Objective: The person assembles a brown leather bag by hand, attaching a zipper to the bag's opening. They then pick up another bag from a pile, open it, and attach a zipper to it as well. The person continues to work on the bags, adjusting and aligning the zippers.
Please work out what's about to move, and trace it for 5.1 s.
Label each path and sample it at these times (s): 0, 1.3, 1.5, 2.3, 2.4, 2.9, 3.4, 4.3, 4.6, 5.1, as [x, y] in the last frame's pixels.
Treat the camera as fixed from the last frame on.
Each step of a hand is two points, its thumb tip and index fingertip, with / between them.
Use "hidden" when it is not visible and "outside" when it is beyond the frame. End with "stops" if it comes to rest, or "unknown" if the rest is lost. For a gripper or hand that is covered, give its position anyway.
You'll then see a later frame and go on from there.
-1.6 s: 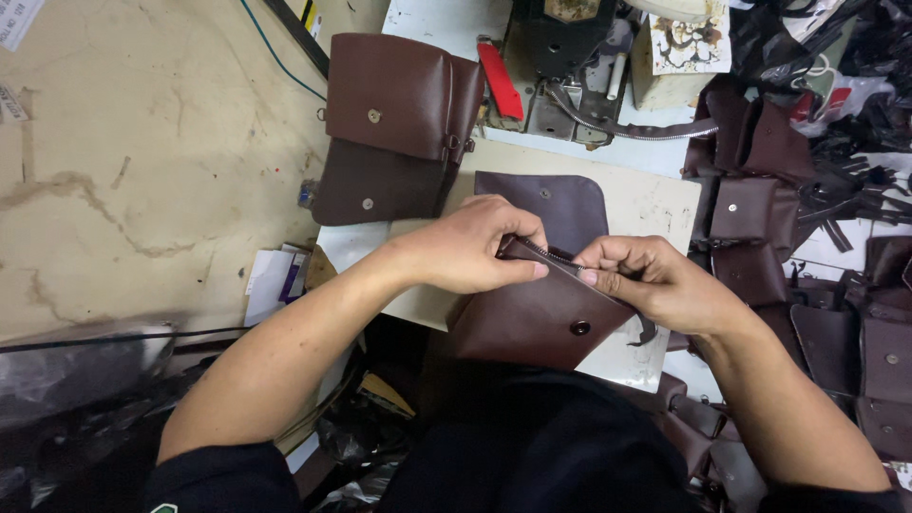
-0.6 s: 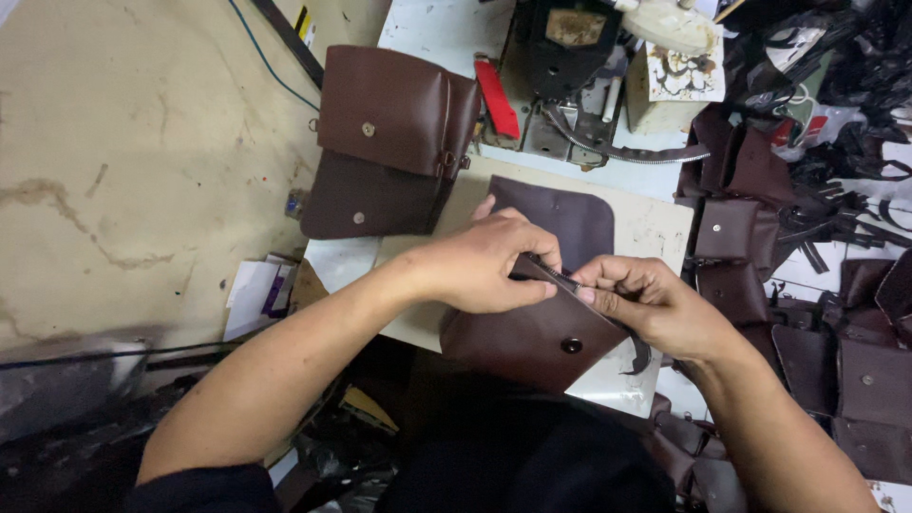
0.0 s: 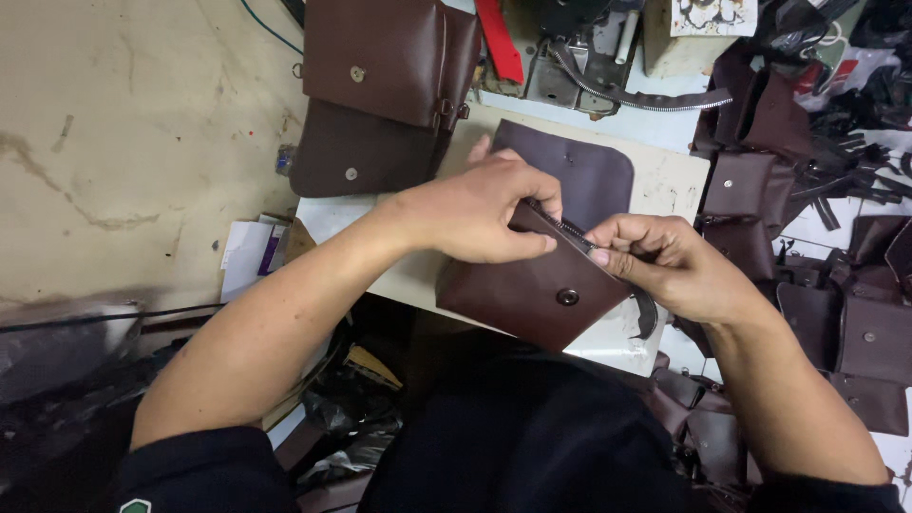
left hand: [547, 255]/[533, 243] [553, 249]/[540, 239] [558, 246]/[544, 237] [562, 249]/[552, 240] [567, 256]/[562, 243] [559, 251]/[555, 244] [568, 255]/[572, 241] [561, 241]/[564, 234] [565, 245]/[568, 232] [573, 251]/[578, 232]
right hand: [590, 266]/[581, 269] [599, 267]/[580, 261] [597, 267]/[575, 259] [596, 269]/[578, 264] [597, 267]/[576, 259] [595, 269]/[577, 254] [600, 267]/[586, 254] [600, 263]/[591, 247] [605, 266]/[596, 254] [614, 272]/[608, 261]

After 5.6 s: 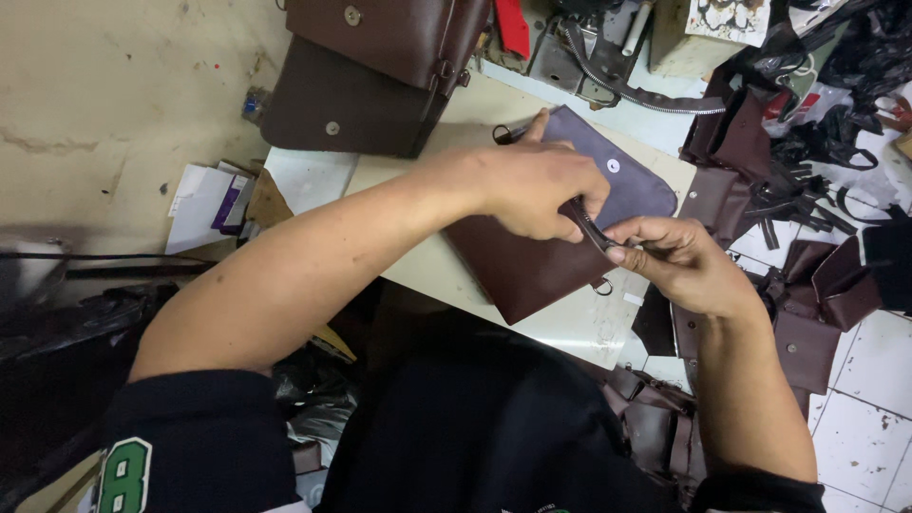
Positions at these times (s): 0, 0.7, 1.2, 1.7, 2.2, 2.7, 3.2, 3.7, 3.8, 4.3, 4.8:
brown leather flap bag: [539, 242] [540, 273] [531, 280] [523, 276] [518, 274] [517, 269] [513, 265] [513, 281] [512, 281] [517, 291] [533, 294]
dark zipper strip: [593, 232] [591, 252] [582, 259] [576, 253] [568, 249] [571, 242] [571, 243] [577, 254] [573, 253] [553, 264] [570, 264]
left hand: [581, 245]/[577, 235] [571, 262]/[570, 255] [581, 286]/[577, 271] [565, 274]/[566, 265] [557, 265]/[561, 261] [551, 255]/[555, 251] [561, 274]/[565, 260] [567, 277]/[573, 269] [566, 278]/[573, 267] [551, 300]/[554, 276] [559, 298]/[561, 278]
right hand: [613, 265]/[603, 249] [618, 295]/[600, 286] [608, 298]/[595, 285] [612, 300]/[594, 288] [596, 295]/[578, 280] [600, 297]/[589, 286] [597, 299]/[593, 292] [604, 312]/[601, 306] [604, 314]/[602, 303] [571, 302]/[559, 300] [593, 313]/[584, 308]

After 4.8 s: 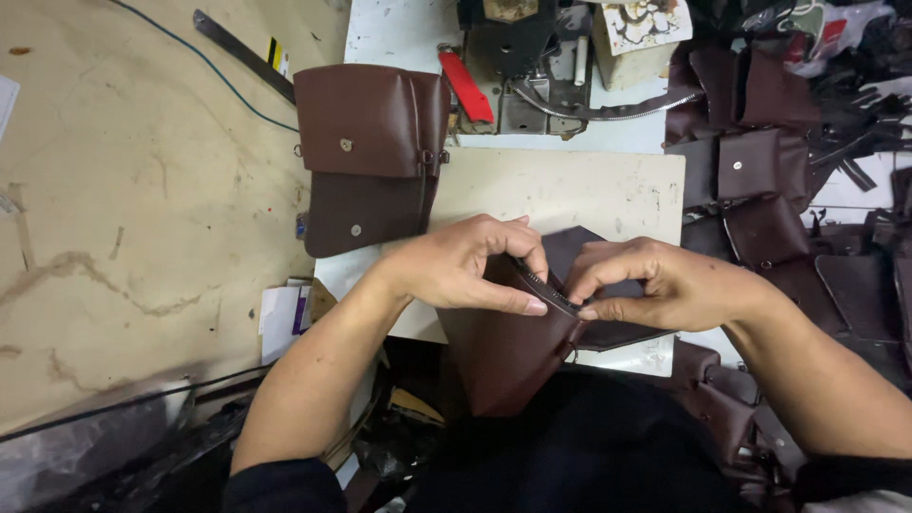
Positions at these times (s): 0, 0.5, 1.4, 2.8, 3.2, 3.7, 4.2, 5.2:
brown leather flap bag: [522, 325] [526, 324] [545, 315] [579, 297] [575, 294] [574, 319] [547, 345] [535, 362]
dark zipper strip: [546, 291] [551, 292] [567, 288] [587, 275] [571, 275] [548, 300] [555, 319] [533, 324]
left hand: [542, 323]/[542, 304] [540, 315]/[541, 298] [554, 307]/[548, 294] [549, 303]/[545, 295] [504, 305]/[500, 294] [529, 324]/[526, 315] [532, 354]/[541, 314] [519, 361]/[515, 324]
right hand: [582, 327]/[571, 325] [587, 325]/[577, 328] [601, 321]/[601, 313] [634, 291]/[638, 284] [643, 289]/[642, 277] [569, 321]/[567, 311] [578, 340]/[564, 327] [528, 355]/[525, 352]

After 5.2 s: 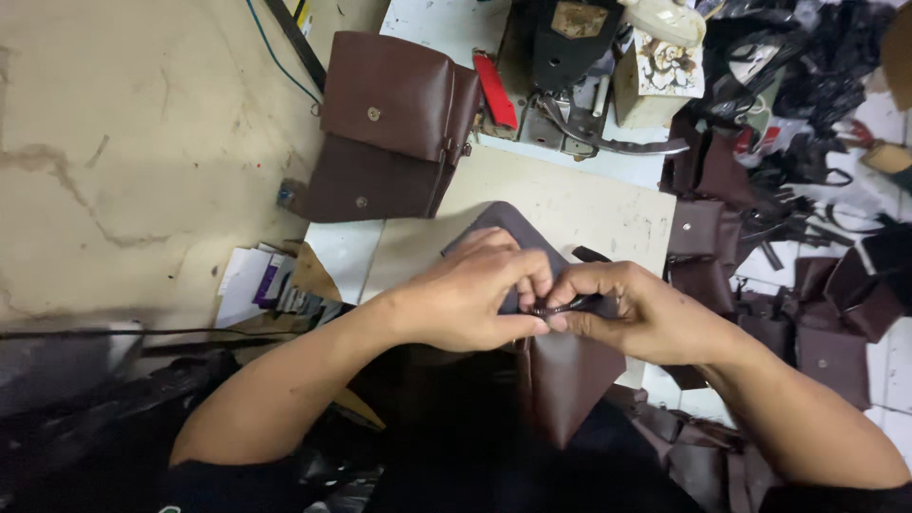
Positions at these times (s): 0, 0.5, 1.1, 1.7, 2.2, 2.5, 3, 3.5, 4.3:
brown leather flap bag: [559, 342] [553, 320] [545, 293] [563, 293] [572, 294] [547, 285] [532, 279] [537, 294] [554, 291]
dark zipper strip: [561, 306] [547, 298] [544, 273] [565, 281] [559, 287] [552, 268] [545, 269] [568, 295] [580, 280]
left hand: [542, 340]/[541, 306] [515, 323]/[508, 311] [481, 292]/[479, 285] [533, 298]/[533, 292] [549, 303]/[537, 299] [520, 275]/[511, 267] [507, 256]/[507, 253] [563, 313]/[555, 303] [563, 290]/[554, 289]
right hand: [555, 334]/[551, 331] [552, 320]/[557, 317] [586, 304]/[587, 295] [604, 308]/[593, 296] [562, 301]/[567, 309] [587, 307]/[593, 298] [592, 314]/[587, 305] [583, 324]/[587, 314] [598, 311]/[605, 299]

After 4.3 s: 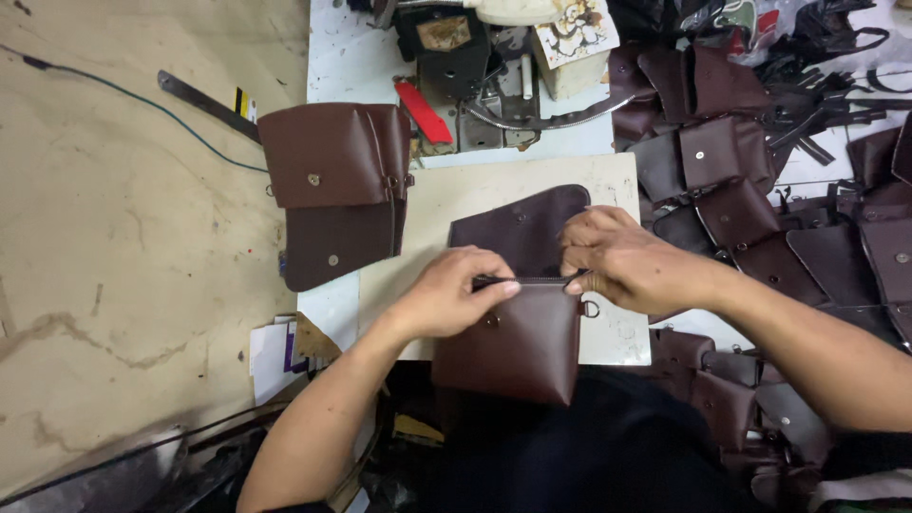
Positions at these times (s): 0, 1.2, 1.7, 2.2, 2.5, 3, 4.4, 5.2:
brown leather flap bag: [513, 299] [534, 283] [514, 302] [493, 288] [506, 280] [521, 276] [472, 290] [468, 262]
dark zipper strip: [536, 281] [531, 263] [508, 268] hidden hidden hidden [477, 288] [471, 278]
left hand: [516, 299]/[511, 297] [461, 297]/[460, 294] [477, 286]/[480, 274] [501, 307]/[461, 272] [512, 306]/[477, 273] [519, 300]/[490, 270] [457, 294]/[461, 290] [406, 266]/[403, 259]
right hand: [564, 305]/[573, 288] [603, 257]/[612, 258] [508, 287]/[522, 291] [512, 281]/[512, 260] [523, 269]/[521, 257] [541, 263]/[540, 261] [477, 309]/[492, 306] [543, 334]/[559, 326]

